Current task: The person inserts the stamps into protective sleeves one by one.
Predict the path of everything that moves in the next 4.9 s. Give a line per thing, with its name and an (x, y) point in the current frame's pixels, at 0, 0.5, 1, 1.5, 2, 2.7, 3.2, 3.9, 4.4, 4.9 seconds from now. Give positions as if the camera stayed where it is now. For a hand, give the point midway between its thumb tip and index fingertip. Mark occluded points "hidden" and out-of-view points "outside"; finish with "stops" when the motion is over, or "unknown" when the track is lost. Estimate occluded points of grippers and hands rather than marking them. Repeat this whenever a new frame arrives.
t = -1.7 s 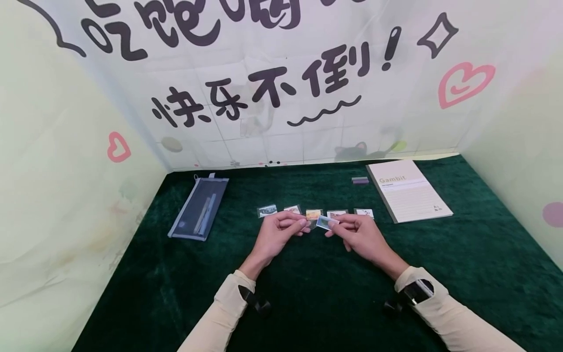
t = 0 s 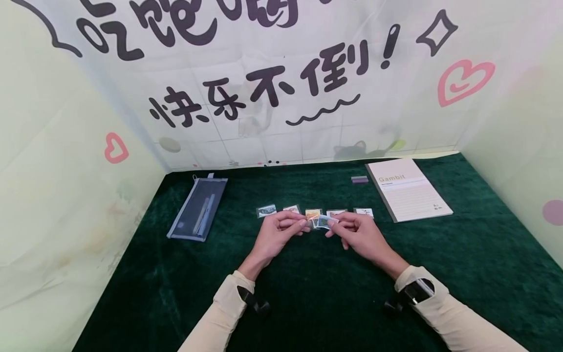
blue-green postage stamp: (326, 222) (327, 221) (327, 222) (328, 219) (329, 221) (325, 225) (323, 225) (319, 228) stops

